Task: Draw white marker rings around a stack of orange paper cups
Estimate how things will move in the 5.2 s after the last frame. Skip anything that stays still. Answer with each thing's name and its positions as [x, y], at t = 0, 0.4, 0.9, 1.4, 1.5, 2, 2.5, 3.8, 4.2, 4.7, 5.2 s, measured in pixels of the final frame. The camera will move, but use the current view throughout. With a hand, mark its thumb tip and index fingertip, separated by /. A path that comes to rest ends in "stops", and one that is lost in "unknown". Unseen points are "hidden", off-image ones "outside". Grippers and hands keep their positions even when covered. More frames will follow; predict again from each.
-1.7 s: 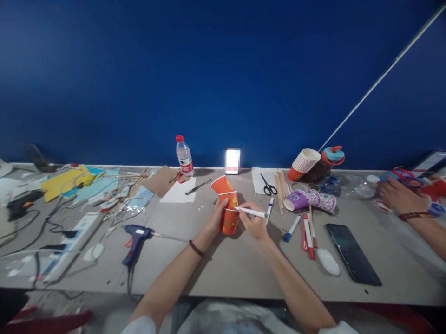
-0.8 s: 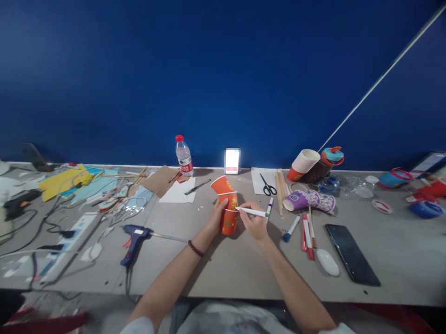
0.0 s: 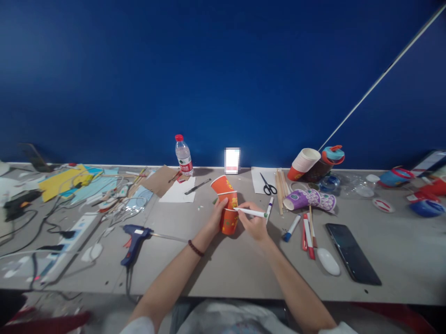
stack of orange paper cups: [229, 203] [229, 203] [233, 207] [236, 210] [236, 210] [237, 195] [230, 199] [233, 210] stops
white marker with green end: [251, 212] [251, 213] [258, 209] [261, 207] [261, 207] [267, 208] [255, 214] [255, 210] stops
right hand: [240, 209]/[239, 210] [240, 210]/[239, 212] [248, 203]/[244, 202] [248, 201]/[249, 193] [249, 200]/[249, 194] [255, 197]/[257, 194] [250, 206]/[247, 202] [245, 207]/[243, 204] stops

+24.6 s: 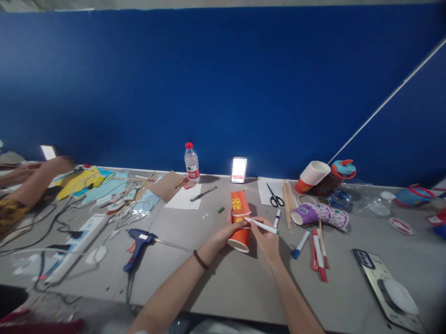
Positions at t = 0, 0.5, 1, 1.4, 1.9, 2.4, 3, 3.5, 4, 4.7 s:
stack of orange paper cups: [240, 221] [241, 221] [241, 221] [242, 221] [245, 229] [241, 220] stops
white marker with green end: [262, 225] [263, 226] [263, 226] [266, 225] [275, 227] [266, 226] stops
left hand: [248, 222]/[239, 204] [248, 223]/[239, 205] [248, 223]/[240, 205] [247, 223]/[240, 205] [250, 234]/[248, 211] [243, 221]/[240, 206] [247, 222]/[235, 202] stops
right hand: [252, 221]/[251, 221] [253, 221]/[251, 221] [253, 221]/[252, 221] [256, 220]/[255, 220] [267, 217]/[264, 212] [260, 222]/[255, 215] [254, 223]/[253, 223] stops

